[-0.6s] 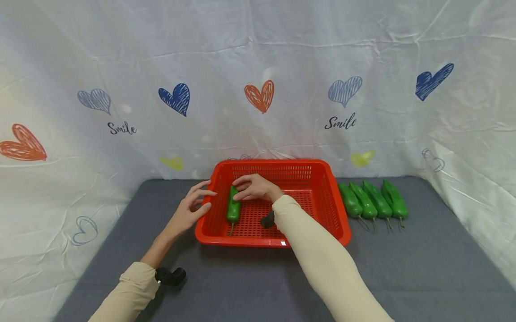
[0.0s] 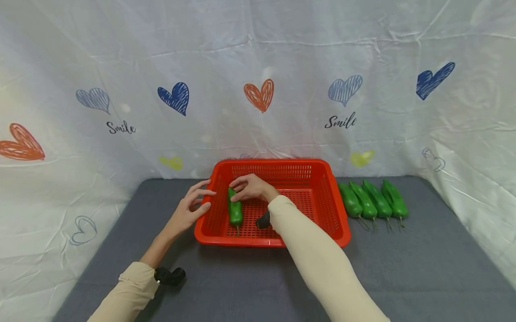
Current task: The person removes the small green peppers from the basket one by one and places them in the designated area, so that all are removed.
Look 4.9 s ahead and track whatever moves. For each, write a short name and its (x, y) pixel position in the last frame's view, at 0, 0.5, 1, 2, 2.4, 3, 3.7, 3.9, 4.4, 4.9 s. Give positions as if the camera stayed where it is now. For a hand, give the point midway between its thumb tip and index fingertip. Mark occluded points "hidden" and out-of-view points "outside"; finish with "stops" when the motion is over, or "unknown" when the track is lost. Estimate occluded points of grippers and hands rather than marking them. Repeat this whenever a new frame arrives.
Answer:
small green pepper: (235, 208) (237, 208) (238, 200) (228, 184) (239, 183) (258, 186) (283, 187) (292, 186) (313, 188) (332, 193)
right hand: (229, 194) (229, 189) (229, 181) (224, 161) (234, 160) (253, 162) (279, 161) (289, 161) (311, 164) (329, 168)

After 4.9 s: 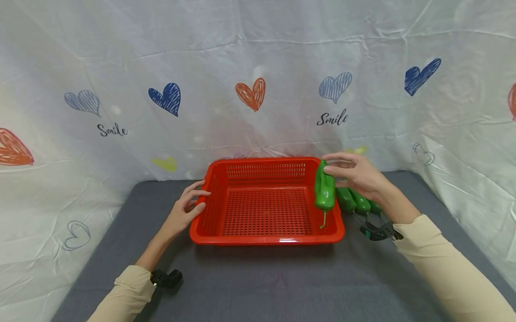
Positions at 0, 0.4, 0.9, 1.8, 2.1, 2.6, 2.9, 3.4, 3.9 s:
small green pepper: (325, 189) (340, 192) (366, 194) (394, 196) (403, 196) (412, 195) (412, 196) (406, 197) (405, 196)
right hand: (322, 164) (337, 168) (364, 171) (393, 176) (401, 177) (409, 176) (409, 177) (403, 179) (402, 183)

